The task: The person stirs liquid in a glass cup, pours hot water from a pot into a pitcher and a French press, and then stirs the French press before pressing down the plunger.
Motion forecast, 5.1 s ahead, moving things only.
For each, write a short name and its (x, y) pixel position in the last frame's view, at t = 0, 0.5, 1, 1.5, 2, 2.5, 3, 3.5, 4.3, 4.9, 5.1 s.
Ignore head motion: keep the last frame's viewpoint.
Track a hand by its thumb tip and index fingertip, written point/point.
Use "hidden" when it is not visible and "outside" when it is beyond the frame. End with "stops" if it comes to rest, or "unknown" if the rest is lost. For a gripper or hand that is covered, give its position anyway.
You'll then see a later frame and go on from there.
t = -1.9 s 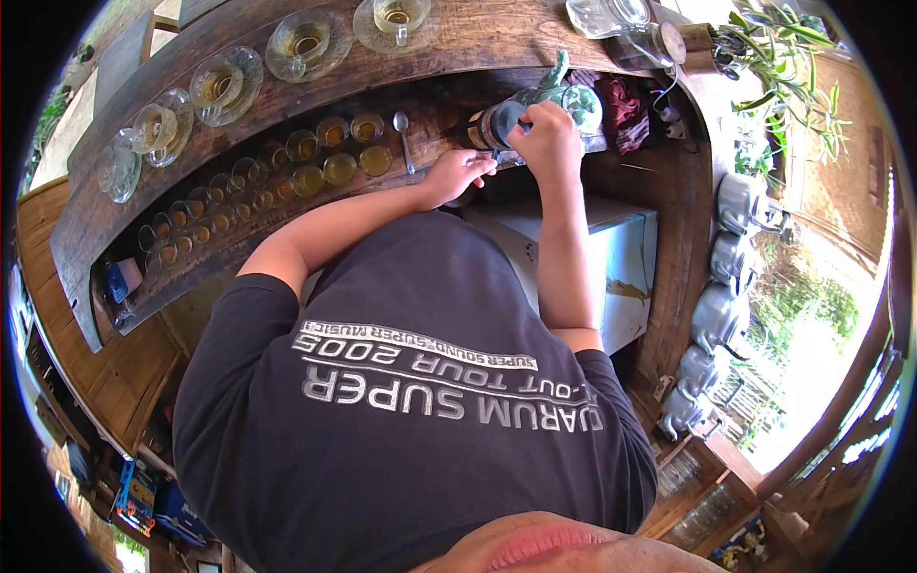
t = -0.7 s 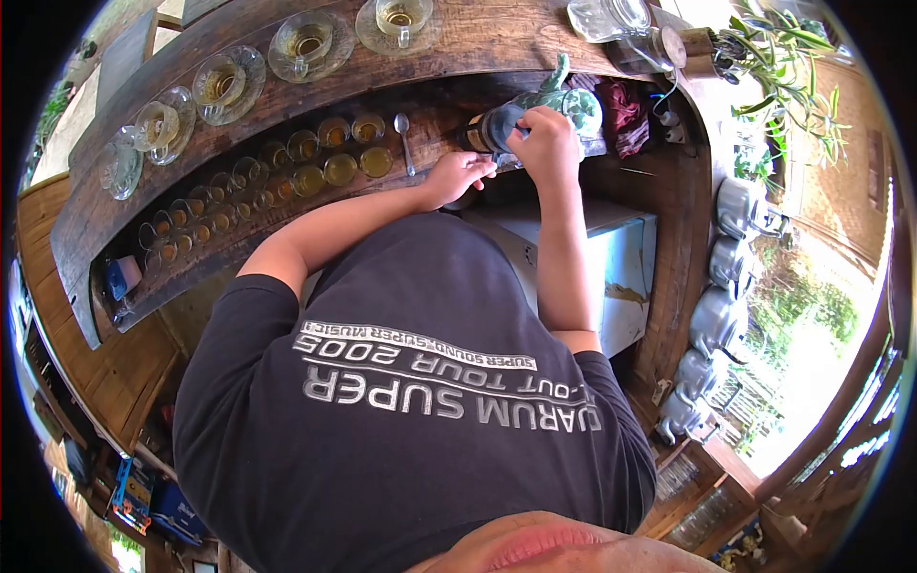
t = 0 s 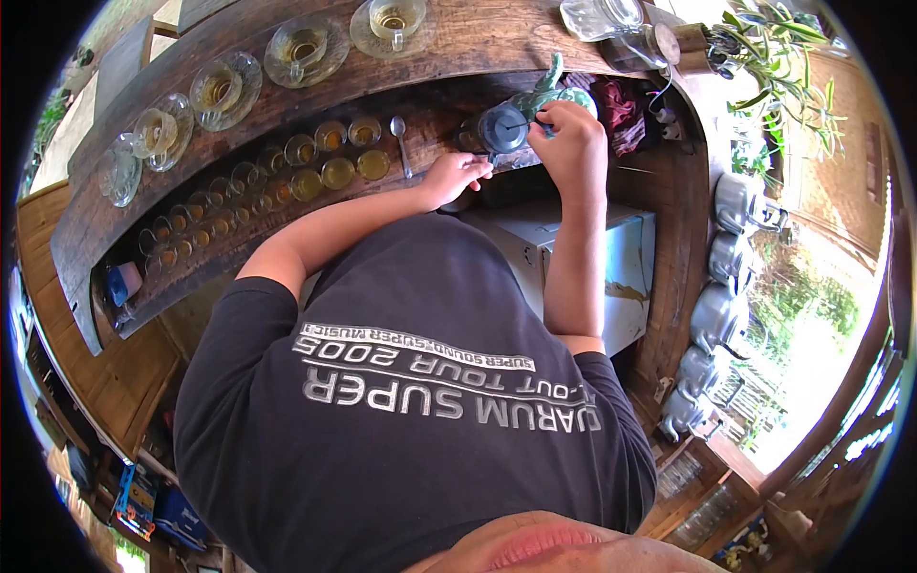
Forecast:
glass French press with black lid and plunger: (494, 129) (495, 130) (495, 130) (498, 130) (496, 131) (498, 129) (503, 134) (511, 128) (507, 118) (367, 140) (274, 218)
left hand: (488, 162)/(488, 163) (489, 163)/(488, 164) (490, 163)/(489, 163) (490, 164)/(486, 163) (491, 163)/(487, 166) (497, 164)/(485, 182) (484, 176)/(479, 186) (436, 193)/(437, 202) (401, 213)/(407, 219) (333, 221)/(336, 205) (268, 252)/(272, 236)
right hand: (539, 123)/(544, 115) (520, 131)/(524, 123) (518, 134)/(515, 123) (527, 140)/(517, 127) (550, 138)/(548, 133) (496, 166)/(495, 161) (508, 164)/(506, 165) (523, 152)/(521, 159) (529, 140)/(522, 141) (429, 156)/(424, 165) (320, 223)/(323, 229)

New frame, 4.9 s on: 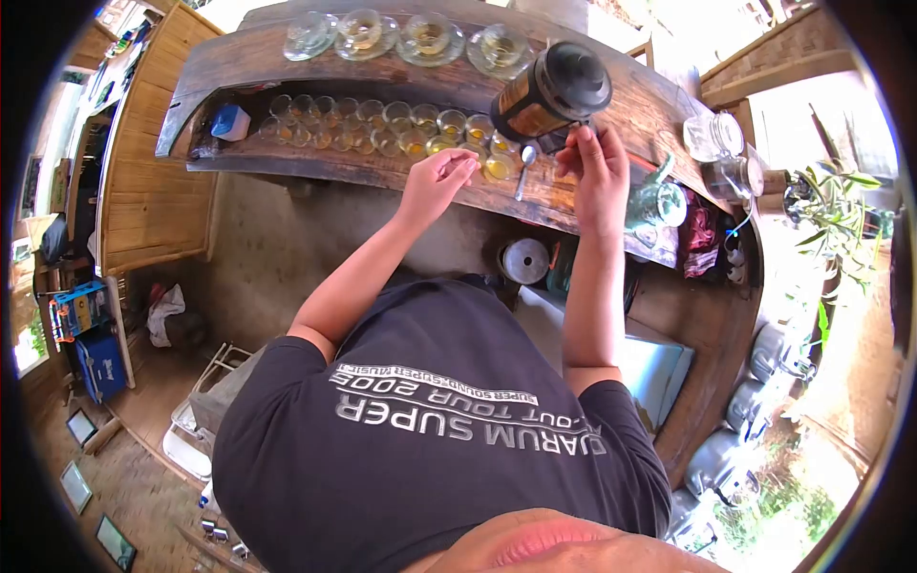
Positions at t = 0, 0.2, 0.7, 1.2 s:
glass French press with black lid and plunger: (552, 95) (446, 113) (301, 93) (291, 69)
left hand: (470, 161)/(475, 156) (402, 152)/(410, 147) (290, 137)/(301, 126) (282, 115)/(289, 107)
right hand: (585, 125)/(576, 134) (480, 133)/(475, 143) (320, 113)/(326, 115) (306, 78)/(313, 80)

